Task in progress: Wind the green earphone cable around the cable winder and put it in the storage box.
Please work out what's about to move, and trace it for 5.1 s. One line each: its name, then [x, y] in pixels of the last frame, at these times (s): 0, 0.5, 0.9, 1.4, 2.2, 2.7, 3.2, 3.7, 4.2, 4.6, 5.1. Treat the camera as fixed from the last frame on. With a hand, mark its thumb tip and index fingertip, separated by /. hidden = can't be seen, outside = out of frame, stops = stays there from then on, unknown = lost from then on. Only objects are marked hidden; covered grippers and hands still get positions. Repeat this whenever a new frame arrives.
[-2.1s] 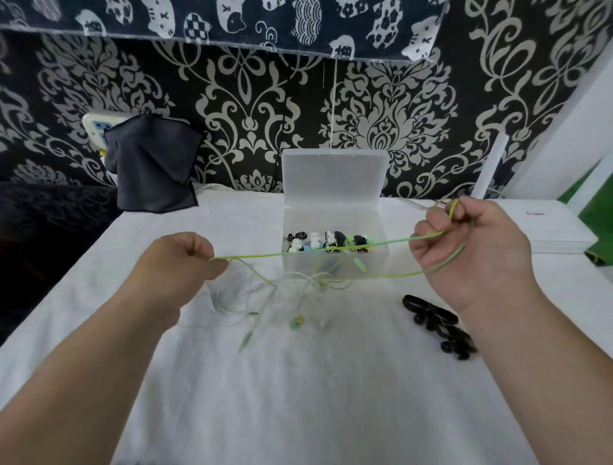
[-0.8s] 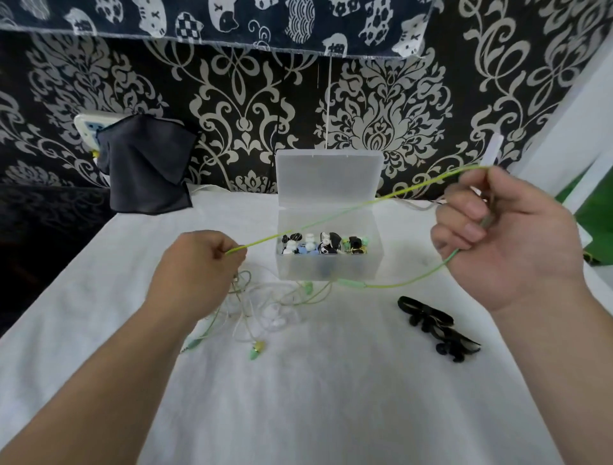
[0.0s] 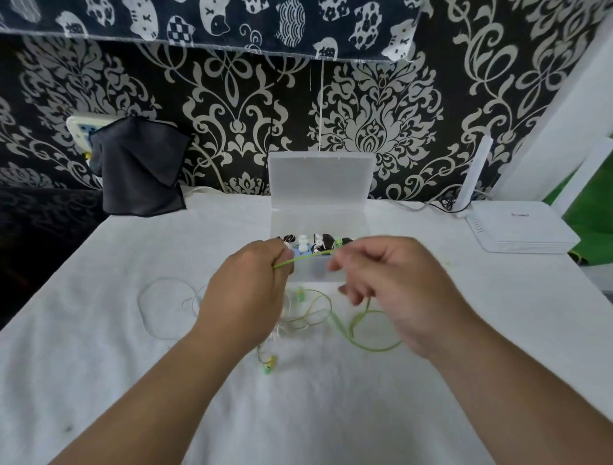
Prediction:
green earphones: [335, 319] [356, 302] [341, 319] [339, 330] [350, 330] [415, 295] [400, 271] [371, 293] [389, 273] [408, 257] [414, 253]
tangled white earphones: [182, 307] [182, 307] [182, 307] [182, 307] [182, 307] [182, 307] [283, 310] [300, 289] [312, 307] [273, 298] [270, 302]
left hand: [284, 255]/[283, 274] [241, 276]/[246, 285] [263, 254]/[282, 254] [306, 264]/[307, 283] [229, 303]/[246, 295] [315, 350]/[322, 300] [263, 256]/[236, 279] [330, 292]/[323, 276] [307, 301]/[320, 285] [276, 276]/[273, 271] [262, 297]/[260, 292]
right hand: [334, 251]/[327, 273] [527, 195]/[529, 212] [409, 301]/[407, 301] [314, 251]/[307, 284] [435, 327]/[450, 335] [337, 341]/[327, 313] [435, 224]/[421, 229] [385, 215]/[397, 233] [443, 180]/[455, 205] [473, 178]/[492, 205] [488, 173]/[506, 201]

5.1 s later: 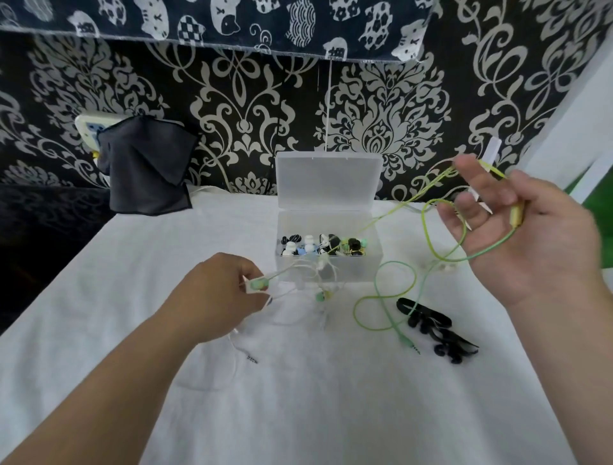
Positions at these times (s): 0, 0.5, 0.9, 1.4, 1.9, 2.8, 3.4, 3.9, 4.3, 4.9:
green earphones: [421, 254] [394, 273] [371, 318] [362, 324] [381, 304] [377, 297] [374, 292] [377, 292] [380, 291] [375, 296]
tangled white earphones: [278, 302] [293, 311] [290, 311] [311, 308] [288, 292] [300, 297] [309, 288] [294, 291] [293, 284] [321, 290]
left hand: [269, 297]/[267, 292] [299, 280]/[307, 287] [291, 256]/[302, 260] [316, 279]/[328, 271] [304, 260]/[274, 274] [296, 292]/[301, 266] [315, 283]/[317, 265] [294, 262]/[296, 247] [274, 266]/[287, 255] [332, 293]/[324, 292]
right hand: [500, 174]/[518, 202] [446, 174]/[465, 211] [412, 321]/[393, 306] [330, 275]/[328, 291] [401, 251]/[421, 258] [386, 228]/[396, 244] [392, 224]/[414, 248] [394, 230]/[416, 250] [413, 216]/[430, 237] [399, 214]/[413, 241]

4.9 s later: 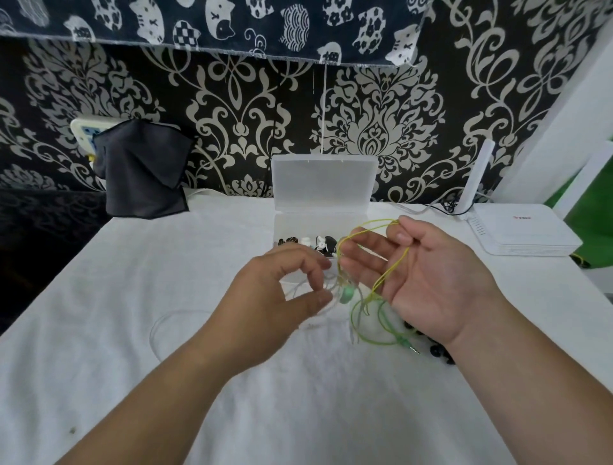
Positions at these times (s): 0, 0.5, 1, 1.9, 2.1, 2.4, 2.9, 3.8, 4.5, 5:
green earphones: [371, 297] [372, 304] [376, 314] [380, 305] [377, 300] [378, 301] [381, 304] [379, 309] [385, 305] [393, 303]
tangled white earphones: [316, 292] [313, 294] [317, 319] [308, 309] [304, 307] [299, 307] [314, 298] [296, 327] [328, 323] [222, 305]
left hand: [327, 296]/[319, 294] [339, 299]/[337, 288] [329, 292]/[322, 277] [301, 287]/[300, 277] [326, 276]/[306, 273] [309, 246]/[303, 266] [314, 277]/[315, 289] [319, 288]/[316, 294] [283, 324]/[322, 339] [275, 292]/[288, 277]
right hand: [394, 216]/[407, 243] [390, 212]/[403, 243] [363, 237]/[363, 253] [402, 227]/[412, 238] [405, 221]/[417, 240] [405, 209]/[402, 226] [413, 212]/[408, 223] [399, 215]/[390, 239] [406, 206]/[426, 247] [402, 242]/[424, 283]

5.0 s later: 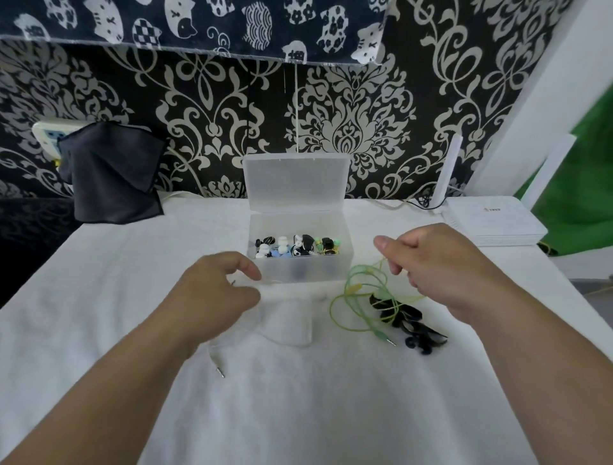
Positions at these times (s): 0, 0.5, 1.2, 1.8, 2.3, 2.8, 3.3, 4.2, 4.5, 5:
green earphones: [364, 297] [364, 296] [372, 299] [355, 314] [348, 330] [351, 317] [359, 326] [348, 316] [355, 323] [379, 286]
white cable winder: hidden hidden hidden [377, 290] [338, 289] [312, 246] [332, 263] [321, 250] [333, 265] [331, 283]
left hand: [249, 293]/[261, 277] [306, 252]/[326, 255] [354, 309]/[361, 328] [320, 258]/[325, 269] [321, 264]/[331, 269] [291, 251]/[300, 238] [341, 287]/[345, 249] [321, 259]/[316, 242] [339, 279]/[335, 253] [329, 280]/[334, 264]
right hand: [372, 237]/[394, 277] [384, 288]/[388, 291] [408, 260]/[391, 252] [369, 264]/[357, 274] [333, 275]/[323, 284] [343, 272]/[339, 279] [339, 258]/[349, 286] [329, 260]/[342, 283] [342, 237]/[351, 264] [464, 180]/[456, 196]

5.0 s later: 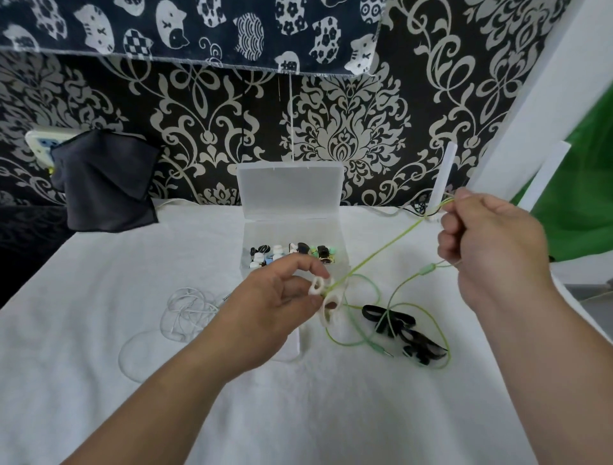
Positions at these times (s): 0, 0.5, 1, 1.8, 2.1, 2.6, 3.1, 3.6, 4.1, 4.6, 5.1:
green earphones: [374, 297] [378, 293] [372, 310] [358, 322] [337, 337] [297, 270] [358, 327] [375, 380] [366, 358] [351, 327] [293, 268]
white cable winder: [325, 295] [319, 312] [322, 310] [320, 292] [304, 270] [289, 261] [313, 306] [286, 266] [289, 274] [315, 308] [287, 265]
left hand: [322, 291]/[327, 276] [311, 307]/[325, 295] [310, 303]/[325, 293] [313, 297]/[326, 276] [298, 277]/[300, 256] [284, 274]/[286, 255] [303, 312]/[319, 298] [287, 281]/[284, 258] [291, 288]/[295, 271] [319, 330]/[315, 306] [290, 282]/[279, 258]
right hand: [458, 190]/[449, 206] [471, 201]/[463, 219] [363, 224]/[355, 238] [346, 260]/[347, 281] [313, 286]/[312, 316] [305, 296]/[298, 329] [344, 241]/[343, 263] [301, 306]/[299, 338] [306, 306]/[312, 338] [334, 258]/[341, 282] [305, 308]/[304, 328]

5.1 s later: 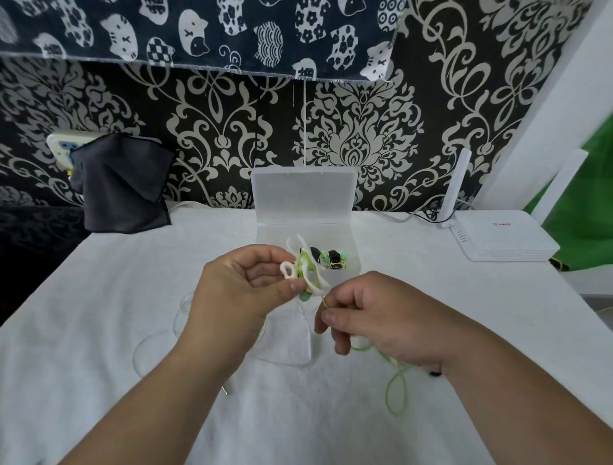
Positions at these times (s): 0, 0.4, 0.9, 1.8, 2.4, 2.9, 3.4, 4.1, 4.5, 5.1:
green earphones: [308, 273] [361, 346] [356, 324] [303, 289] [346, 252] [357, 271] [305, 276] [355, 299] [325, 276] [310, 291]
white cable winder: [303, 269] [314, 296] [331, 321] [237, 238] [241, 230] [280, 249] [273, 250] [327, 315] [319, 275] [297, 272]
left hand: [306, 287]/[295, 263] [309, 307]/[318, 291] [325, 339]/[335, 318] [243, 244]/[227, 231] [241, 240]/[233, 225] [293, 267]/[274, 244] [279, 264]/[266, 244] [320, 322]/[333, 308] [324, 300]/[311, 270] [289, 286]/[299, 275]
right hand: [320, 313]/[318, 333] [328, 302]/[342, 324] [354, 276]/[349, 279] [370, 279]/[373, 282] [437, 258]/[429, 282] [405, 238]/[405, 231] [310, 289]/[300, 319] [356, 248]/[353, 274] [328, 286]/[324, 309] [327, 304]/[324, 326]

